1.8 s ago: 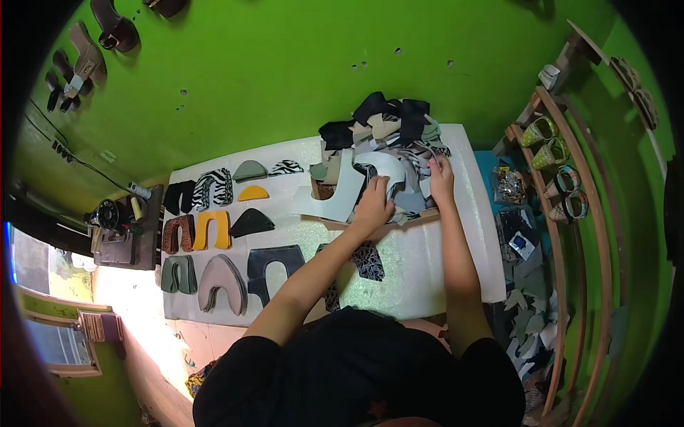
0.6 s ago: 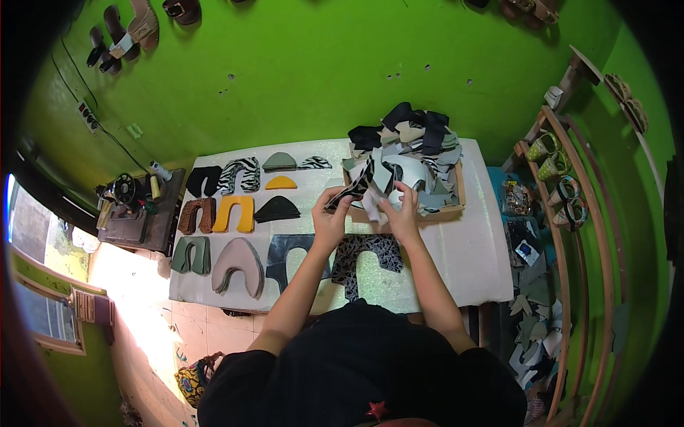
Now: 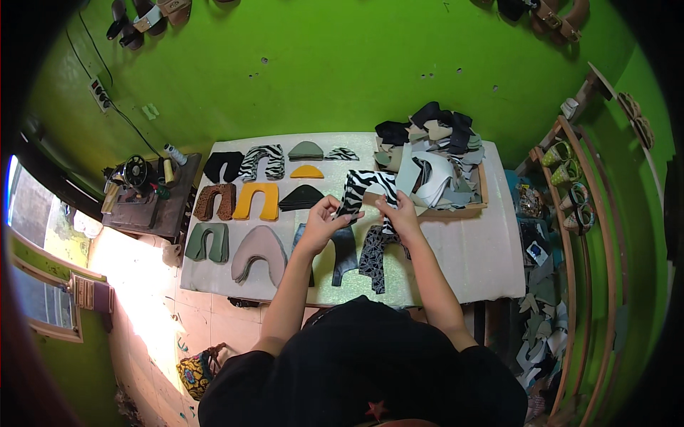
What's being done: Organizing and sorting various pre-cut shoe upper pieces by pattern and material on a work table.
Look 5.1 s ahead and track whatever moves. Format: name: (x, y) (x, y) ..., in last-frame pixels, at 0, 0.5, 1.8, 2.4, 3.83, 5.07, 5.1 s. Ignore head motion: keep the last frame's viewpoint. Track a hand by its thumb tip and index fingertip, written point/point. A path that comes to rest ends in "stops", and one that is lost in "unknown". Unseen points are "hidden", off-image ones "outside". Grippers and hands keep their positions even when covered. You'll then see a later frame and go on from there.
zebra-print U-shaped upper piece: (371, 181) (338, 191) (299, 203) (272, 164) (265, 151) stops
black leather upper piece with pale backing: (406, 175) (406, 175) (406, 175) (406, 175) (382, 180) (378, 177) (379, 175)
left hand: (348, 214)/(338, 208) (319, 221)/(318, 199) (288, 210)/(294, 206) (259, 189)/(261, 186) (329, 195)/(328, 185) (342, 179)/(343, 179) (343, 178)/(344, 178)
right hand: (376, 202)/(383, 193) (356, 213)/(354, 205) (319, 205)/(322, 200) (296, 175)/(300, 165) (394, 182)/(393, 177) (402, 196)/(403, 189) (406, 190)/(407, 183)

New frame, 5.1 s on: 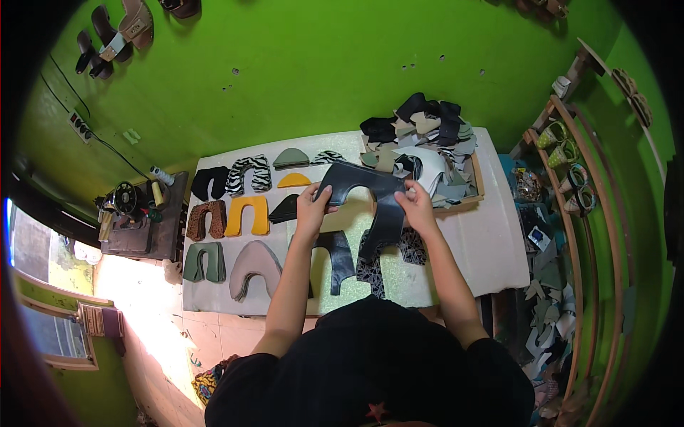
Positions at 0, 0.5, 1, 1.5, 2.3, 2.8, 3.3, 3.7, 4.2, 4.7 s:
black leather upper piece with pale backing: (367, 178) (367, 174) (365, 176) (365, 177) (369, 176) (366, 175) (371, 157) (370, 143) (330, 163) (369, 217)
black leather upper piece with pale backing: (431, 163) (433, 157) (435, 161) (436, 160) (426, 161) (436, 105) (462, 103) (447, 114) (410, 135) (330, 210)
left hand: (329, 187)/(331, 186) (341, 207)/(334, 199) (346, 213)/(340, 203) (347, 216)/(341, 209) (350, 213)/(350, 200) (353, 197)/(362, 203) (365, 165)/(381, 174) (342, 162)/(351, 151) (301, 175)/(324, 171) (310, 192)/(339, 197)
right hand: (397, 192)/(397, 183) (410, 161)/(409, 159) (405, 168)/(406, 163) (407, 170)/(408, 163) (430, 160)/(433, 156) (454, 106)/(458, 104) (476, 119)/(481, 117) (473, 134)/(474, 127) (452, 137)/(450, 127) (339, 202)/(334, 186)

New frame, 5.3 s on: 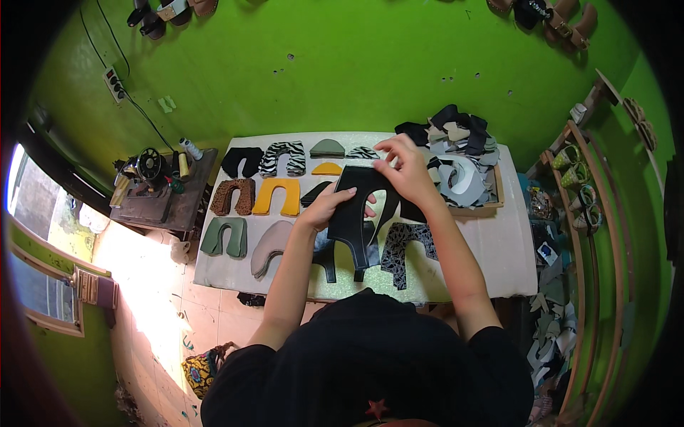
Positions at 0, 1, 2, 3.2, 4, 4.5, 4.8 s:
black leather upper piece with pale backing: (392, 201) (356, 224) hidden hidden hidden hidden hidden
black leather upper piece with pale backing: (363, 181) (352, 212) (350, 228) stops
gray upper piece: hidden hidden hidden (469, 192) (461, 189) (480, 181) (496, 175)
left hand: (356, 190)/(366, 183) (324, 231)/(323, 224) (335, 244)/(325, 222) (377, 228)/(367, 198) (437, 214)/(433, 190) (432, 205)/(418, 182) (423, 196)/(409, 174)
right hand: (375, 167)/(378, 151) (375, 219)/(376, 214) (367, 243)/(380, 226) (407, 220)/(410, 212) (464, 194)/(475, 186) (480, 180)/(483, 180) (511, 173)/(516, 174)

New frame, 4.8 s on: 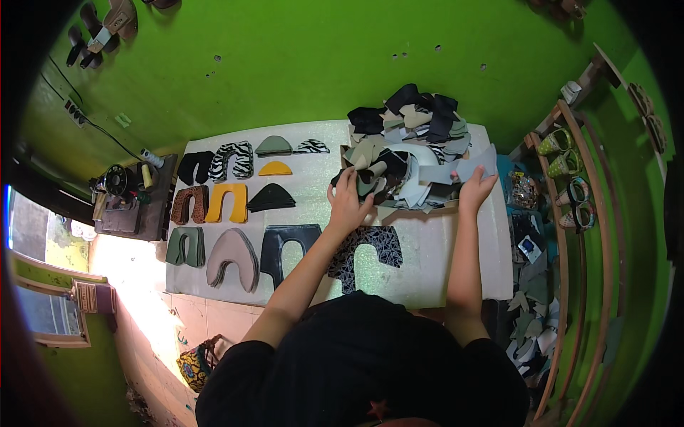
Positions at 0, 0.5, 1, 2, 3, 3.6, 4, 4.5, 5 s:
gray upper piece: (462, 168) (468, 139) (474, 146) (453, 173) (449, 182) hidden hidden hidden hidden
green U-shaped piece with beige backing: (367, 171) (377, 169) (373, 168) (384, 167) (326, 161) (322, 175) (333, 182) (339, 218) (321, 230)
green U-shaped piece with beige backing: hidden hidden hidden hidden (373, 180) (392, 157) (402, 143) (371, 169) (364, 211)
left hand: (371, 196)/(355, 172) (379, 188)/(374, 166) (378, 199)/(385, 182) (375, 162)/(374, 163) (315, 163)/(305, 166) (315, 171)/(319, 169) (329, 181)/(336, 172) (339, 209)/(336, 193) (319, 210)/(319, 197)
right hand: (481, 166)/(489, 165) (477, 138)/(481, 138) (471, 146)/(481, 143) (441, 176)/(454, 166) (379, 184)/(382, 175) (400, 145)/(406, 143) (410, 137)/(410, 131) (382, 166)/(373, 158) (364, 204)/(369, 194)

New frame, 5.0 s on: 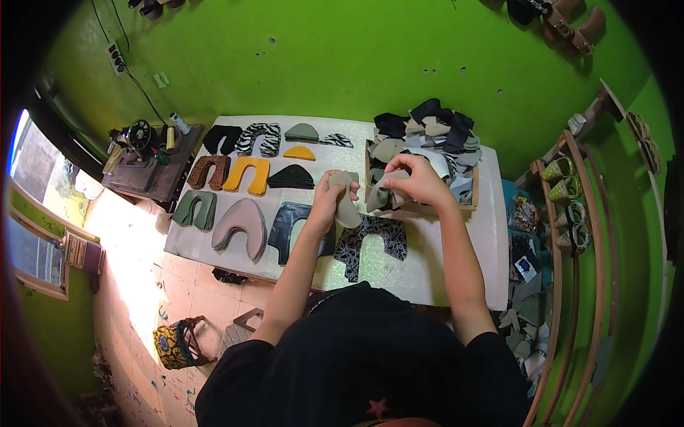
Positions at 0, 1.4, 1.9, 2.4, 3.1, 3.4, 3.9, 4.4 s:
green U-shaped piece with beige backing: (345, 195) (354, 212) (339, 210) (315, 216) (267, 209) (263, 210) (271, 205) (270, 203)
green U-shaped piece with beige backing: (385, 189) (363, 202) (350, 198) (323, 203) (290, 194) (291, 192) (285, 192) (283, 187)
left hand: (342, 185)/(344, 175) (362, 208)/(365, 197) (345, 210)/(350, 195) (321, 212)/(326, 198) (267, 195)/(275, 191) (269, 193)/(275, 190) (263, 190)/(270, 185) (259, 185)/(268, 181)
right hand: (386, 182)/(391, 175) (375, 197)/(378, 191) (356, 197)/(361, 195) (325, 204)/(335, 205) (306, 194)/(309, 200) (306, 188)/(309, 192) (302, 195)/(304, 195) (299, 184)/(302, 187)

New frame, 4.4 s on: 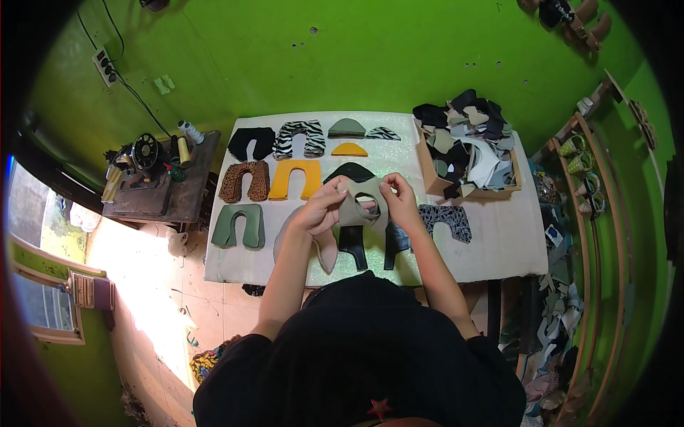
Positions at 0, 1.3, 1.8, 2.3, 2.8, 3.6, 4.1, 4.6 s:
green U-shaped piece with beige backing: (354, 207) (321, 219) (290, 224) (283, 233) (278, 242) (230, 257) (208, 264) (208, 264)
green U-shaped piece with beige backing: (367, 189) (315, 201) (280, 207) (269, 199) (292, 209) (236, 211) (245, 212) (244, 212)
left hand: (347, 189)/(354, 184) (314, 199)/(328, 194) (257, 204)/(275, 195) (268, 225)/(275, 210) (266, 224)/(283, 210) (227, 219)/(223, 215) (236, 223)/(221, 211) (239, 225)/(223, 210)
right hand: (380, 183)/(380, 185) (329, 211)/(330, 191) (304, 212)/(287, 204) (267, 199)/(266, 204) (272, 202)/(265, 206) (254, 222)/(261, 209) (263, 225)/(268, 217) (257, 236)/(265, 221)

